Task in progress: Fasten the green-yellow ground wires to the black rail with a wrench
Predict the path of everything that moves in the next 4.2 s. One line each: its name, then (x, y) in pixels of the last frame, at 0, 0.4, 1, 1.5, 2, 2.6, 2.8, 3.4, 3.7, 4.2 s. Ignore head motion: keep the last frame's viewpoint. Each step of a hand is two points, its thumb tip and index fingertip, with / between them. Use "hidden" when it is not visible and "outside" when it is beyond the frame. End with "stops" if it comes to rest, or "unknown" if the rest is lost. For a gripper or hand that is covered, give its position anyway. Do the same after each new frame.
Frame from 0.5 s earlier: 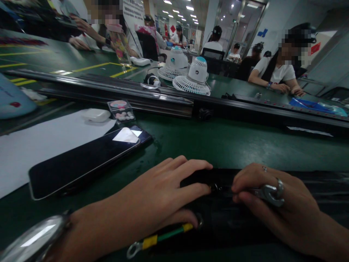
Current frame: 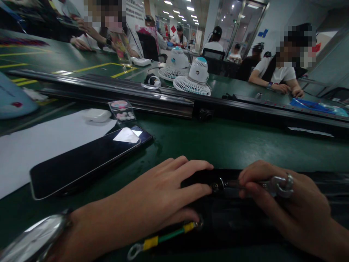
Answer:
silver open-end wrench: (255, 186) (252, 189) (252, 193) (251, 186) (251, 180) (251, 188) (250, 187) (247, 186) (246, 183) (246, 183)
left hand: (199, 215)/(213, 194) (201, 223)/(214, 194) (200, 222)/(214, 195) (199, 220)/(212, 194) (199, 219)/(215, 194) (199, 221)/(214, 195) (199, 221)/(214, 195) (195, 205)/(212, 194) (200, 223)/(213, 194) (198, 216)/(211, 194)
right hand: (248, 184)/(243, 190) (242, 189)/(241, 191) (241, 204)/(246, 197) (243, 188)/(239, 192) (246, 182)/(239, 185) (241, 189)/(243, 191) (241, 189)/(241, 188) (244, 188)/(237, 192) (244, 186)/(236, 190) (242, 187)/(235, 190)

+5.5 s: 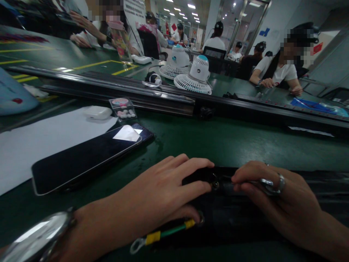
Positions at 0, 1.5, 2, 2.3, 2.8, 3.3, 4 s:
left hand: (200, 212)/(211, 194) (197, 202)/(217, 188) (199, 204)/(216, 188) (199, 213)/(217, 190) (197, 207)/(215, 191) stops

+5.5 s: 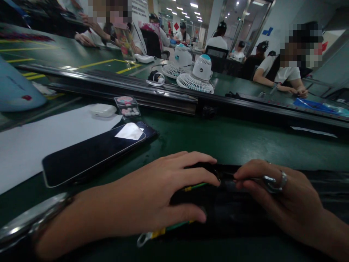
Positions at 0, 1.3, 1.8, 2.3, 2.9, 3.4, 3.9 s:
silver open-end wrench: (248, 178) (245, 181) (240, 181) (237, 180) (241, 180) (246, 180) (246, 178)
left hand: (203, 219)/(219, 190) (208, 221)/(206, 213) (201, 227)/(211, 216) (201, 234)/(198, 227) (194, 235)/(198, 225) (178, 166)/(176, 164) (195, 165)/(190, 166)
right hand: (245, 182)/(237, 182) (245, 184)/(235, 183) (240, 183)/(228, 184) (237, 187)/(225, 184) (235, 188)/(225, 189) (235, 186)/(227, 189) (233, 182)/(227, 188)

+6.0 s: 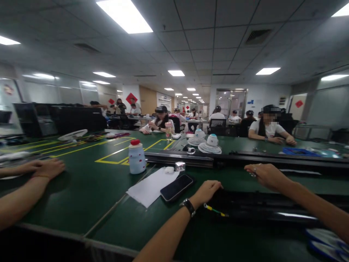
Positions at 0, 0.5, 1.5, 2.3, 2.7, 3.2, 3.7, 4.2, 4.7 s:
silver open-end wrench: (252, 173) (273, 174) (266, 173) (264, 184) (261, 186) (261, 186) (263, 184) (260, 182) (258, 188)
left hand: (224, 188)/(223, 188) (222, 185)/(221, 187) (222, 182)/(220, 182) (222, 185)/(220, 185) (222, 187)/(220, 188) (224, 187)/(221, 188) (227, 188)/(223, 192) (229, 189)/(225, 191) (231, 188)/(226, 191)
right hand: (249, 173)/(248, 169) (263, 169)/(263, 166) (262, 174)/(261, 170) (259, 187)/(257, 182) (256, 190)/(255, 187) (255, 188)/(255, 186) (257, 185)/(257, 183) (259, 177)/(257, 178) (258, 183)/(254, 183)

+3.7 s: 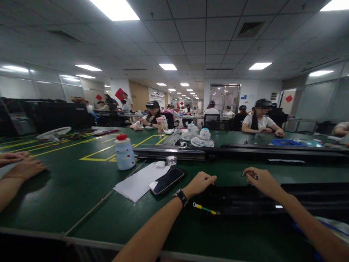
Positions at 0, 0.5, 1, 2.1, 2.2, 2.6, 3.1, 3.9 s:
left hand: (215, 180)/(212, 184) (217, 180)/(213, 183) (219, 179)/(215, 183) (217, 180)/(215, 178) (217, 179)/(214, 177) (217, 181)/(215, 179) (217, 182)/(217, 179) (218, 179)/(220, 179)
right hand: (245, 176)/(244, 173) (246, 168)/(244, 168) (244, 173)/(241, 173) (253, 163)/(248, 163) (250, 165)/(246, 165) (244, 169)/(242, 169) (242, 170)/(240, 171) (242, 170)/(244, 177)

